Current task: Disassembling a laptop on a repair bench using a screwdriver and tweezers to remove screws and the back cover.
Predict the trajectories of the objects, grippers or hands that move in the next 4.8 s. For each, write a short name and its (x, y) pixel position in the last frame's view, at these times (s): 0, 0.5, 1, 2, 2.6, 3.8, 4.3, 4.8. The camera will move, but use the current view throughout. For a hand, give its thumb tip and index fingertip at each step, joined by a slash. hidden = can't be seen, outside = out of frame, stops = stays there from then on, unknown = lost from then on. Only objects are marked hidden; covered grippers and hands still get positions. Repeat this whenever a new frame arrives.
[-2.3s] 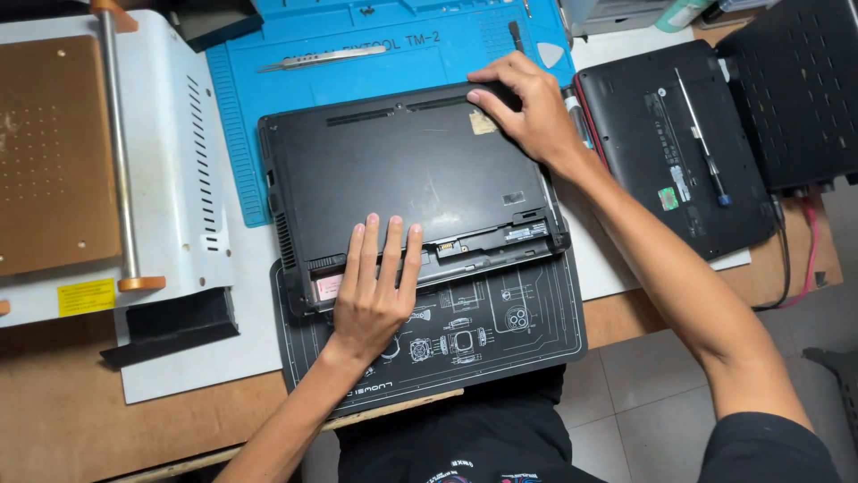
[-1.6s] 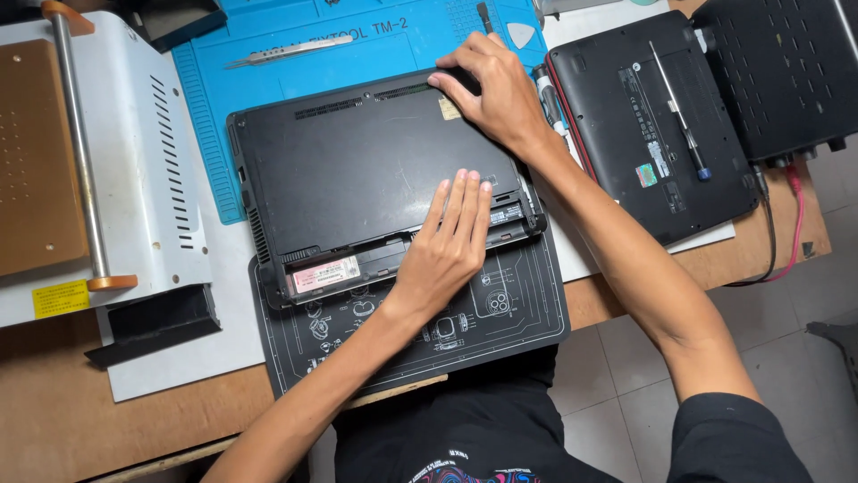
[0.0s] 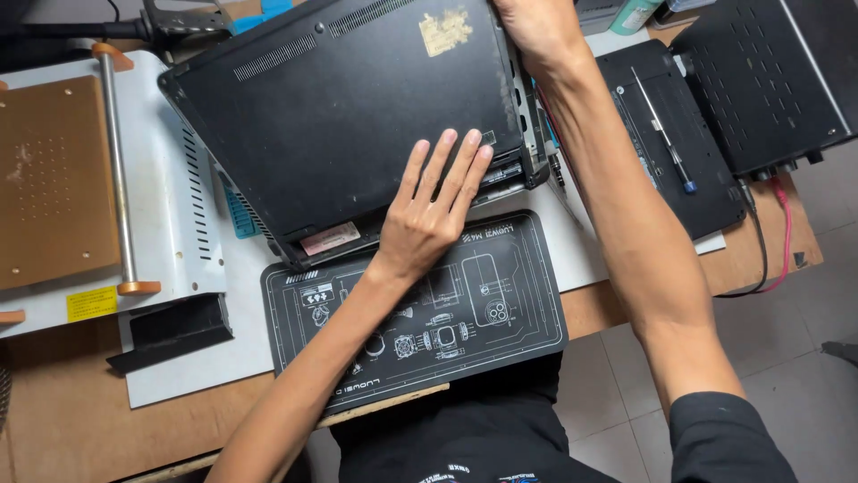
black laptop with worn yellow sticker: (369, 121) (322, 83) (343, 78) (347, 73) (335, 71) (385, 172) (386, 188) (382, 186)
left hand: (468, 181)/(490, 148) (452, 141)/(450, 80) outside (509, 11)/outside (166, 33)/(142, 25) (284, 185)/(261, 194) (284, 193)/(266, 210) (294, 187)/(268, 221)

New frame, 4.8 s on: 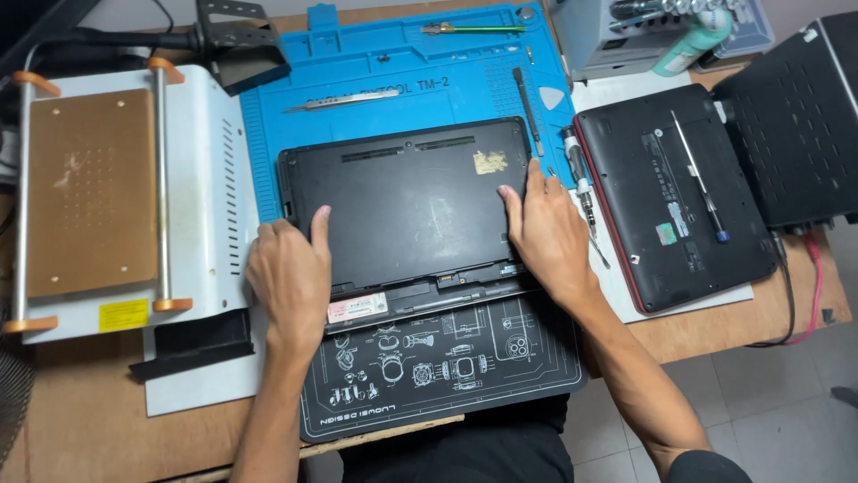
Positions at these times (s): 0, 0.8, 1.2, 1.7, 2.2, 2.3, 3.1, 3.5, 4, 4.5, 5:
metal tweezers: (345, 99) (345, 99) (345, 99) (338, 18) (312, 44) (314, 45) (317, 43) (330, 55) (368, 109) (341, 121) (339, 117)
black and white precision screwdriver: (579, 174) (579, 174) (579, 174) (615, 128) (629, 124) (631, 123) (639, 131) (656, 114) (588, 95) (431, 74) (413, 79)
left hand: (325, 211)/(295, 241) (329, 155)/(307, 150) (327, 112)/(341, 90) (339, 58)/(337, 48) (327, 34)/(289, 28) (328, 34)/(296, 30) (330, 35)/(304, 30) (348, 53)/(331, 47) (385, 111)/(368, 105) (360, 118)/(341, 119) (353, 115)/(333, 115)
right hand: (504, 190)/(534, 168) (689, 193)/(709, 176) (569, 169)/(583, 134) (592, 149)/(602, 123) (601, 144)/(609, 119) (602, 143)/(610, 119) (610, 142)/(621, 119) (629, 121)/(648, 102) (577, 95)/(652, 54) (497, 80)/(551, 47) (471, 97)/(514, 69)

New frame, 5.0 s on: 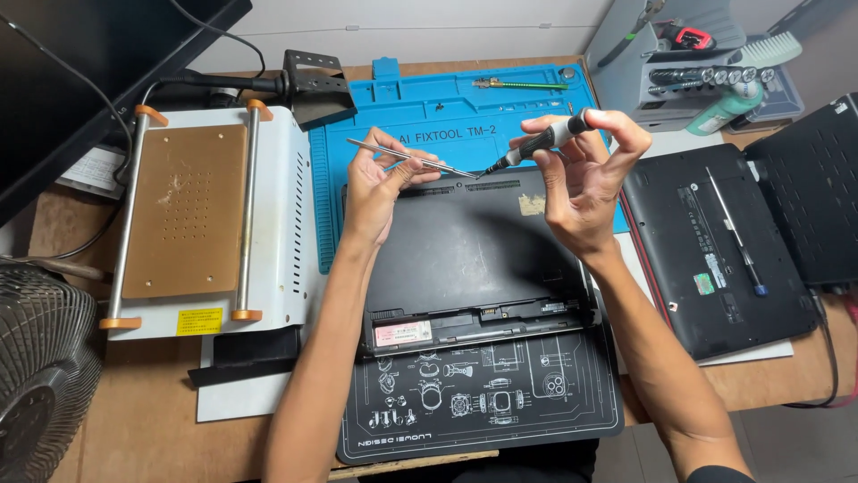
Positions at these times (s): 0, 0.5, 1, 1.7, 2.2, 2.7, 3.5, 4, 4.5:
black and white precision screwdriver: (536, 142) (530, 146) (585, 127) (615, 126) (597, 124) (597, 120) (589, 116) (601, 123) (602, 126)
right hand: (539, 149)/(586, 130) (530, 153)/(578, 128) (579, 125)/(645, 103) (615, 126)/(653, 100) (594, 116)/(627, 99) (595, 113)/(627, 93) (586, 113)/(610, 86) (595, 112)/(632, 92) (585, 115)/(625, 89)

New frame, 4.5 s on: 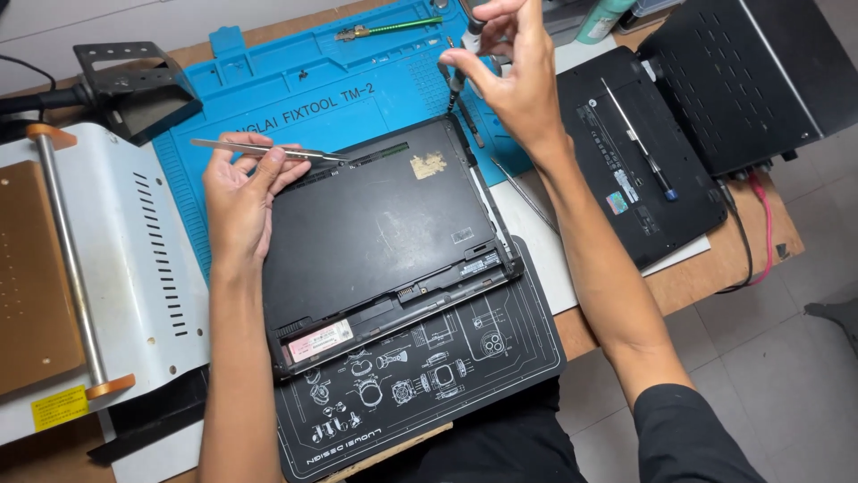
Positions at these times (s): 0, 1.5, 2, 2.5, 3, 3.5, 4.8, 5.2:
metal tweezers: (268, 152) (237, 123) (177, 399) (136, 455) outside (211, 428) (250, 314) (235, 296)
black and white precision screwdriver: (465, 62) (360, 116) (384, 114) stops
black and silver optical drive caddy: (154, 416) (154, 416) (154, 416) (179, 413) (195, 440) (250, 340) (500, 194) (500, 211)
left hand: (279, 146)/(268, 143) (247, 170)/(273, 156) (182, 400)/(185, 390) (132, 474)/(123, 448) outside (258, 405)/(221, 390) (239, 317)/(256, 294) (232, 300)/(237, 283)
right hand: (446, 52)/(478, 10) (370, 124)/(349, 116) (246, 354)/(261, 342) (224, 423)/(195, 418) (234, 440)/(201, 421) (252, 361)/(225, 293) (501, 191)/(513, 169) (490, 196)/(485, 182)

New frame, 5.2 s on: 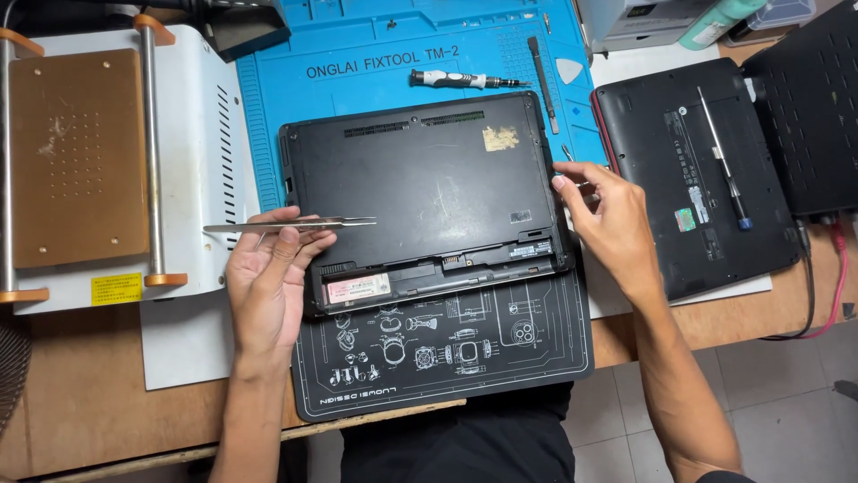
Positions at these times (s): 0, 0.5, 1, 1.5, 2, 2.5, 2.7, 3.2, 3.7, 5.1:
metal tweezers: (290, 225) (277, 220) (271, 217) (295, 158) outside outside outside outside outside (335, 50)
black and white precision screwdriver: (465, 81) (465, 81) (465, 81) (452, 76) (451, 72) (451, 74) (451, 74) (452, 74) (452, 73) outside
left hand: (288, 228)/(293, 213) (283, 220)/(281, 206) (272, 221)/(272, 204) (306, 157)/(298, 144) outside outside outside outside outside (348, 50)/(339, 48)
right hand: (556, 183)/(554, 168) (550, 179)/(550, 179) (493, 90)/(494, 73) (466, 79)/(463, 70) (464, 76)/(467, 71) (467, 75)/(469, 75) (469, 75)/(471, 76) (469, 76)/(468, 74) (467, 76)/(470, 75) (470, 1)/outside

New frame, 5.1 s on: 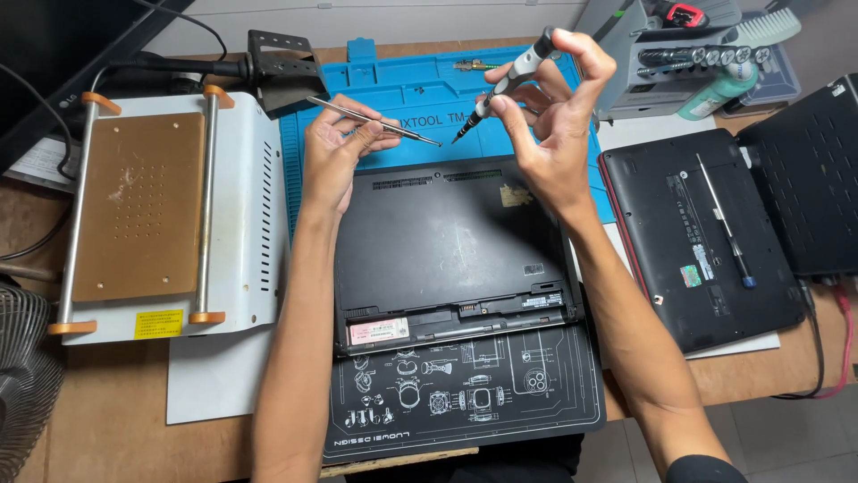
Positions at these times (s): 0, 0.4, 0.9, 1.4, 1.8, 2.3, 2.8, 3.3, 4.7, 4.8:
metal tweezers: (373, 122) (374, 122) (374, 123) (368, 118) (363, 116) (365, 117) (366, 119) (376, 118) (391, 133) (390, 133)
black and white precision screwdriver: (507, 83) (491, 92) (492, 100) (517, 87) (511, 90) (510, 88) (508, 91) (515, 85) (599, 114) (597, 113)
left hand: (384, 122)/(377, 120) (385, 122)/(378, 120) (385, 122)/(379, 120) (374, 116)/(366, 114) (367, 115)/(357, 112) (368, 116)/(359, 113) (372, 118)/(361, 114) (381, 119)/(377, 112) (400, 133)/(396, 130) (399, 134)/(396, 129)
right hand: (497, 95)/(553, 47) (484, 105)/(532, 62) (471, 112)/(531, 69) (503, 95)/(570, 64) (502, 95)/(572, 66) (495, 98)/(565, 67) (493, 98)/(566, 65) (503, 91)/(566, 54) (594, 120)/(635, 87) (593, 120)/(632, 86)

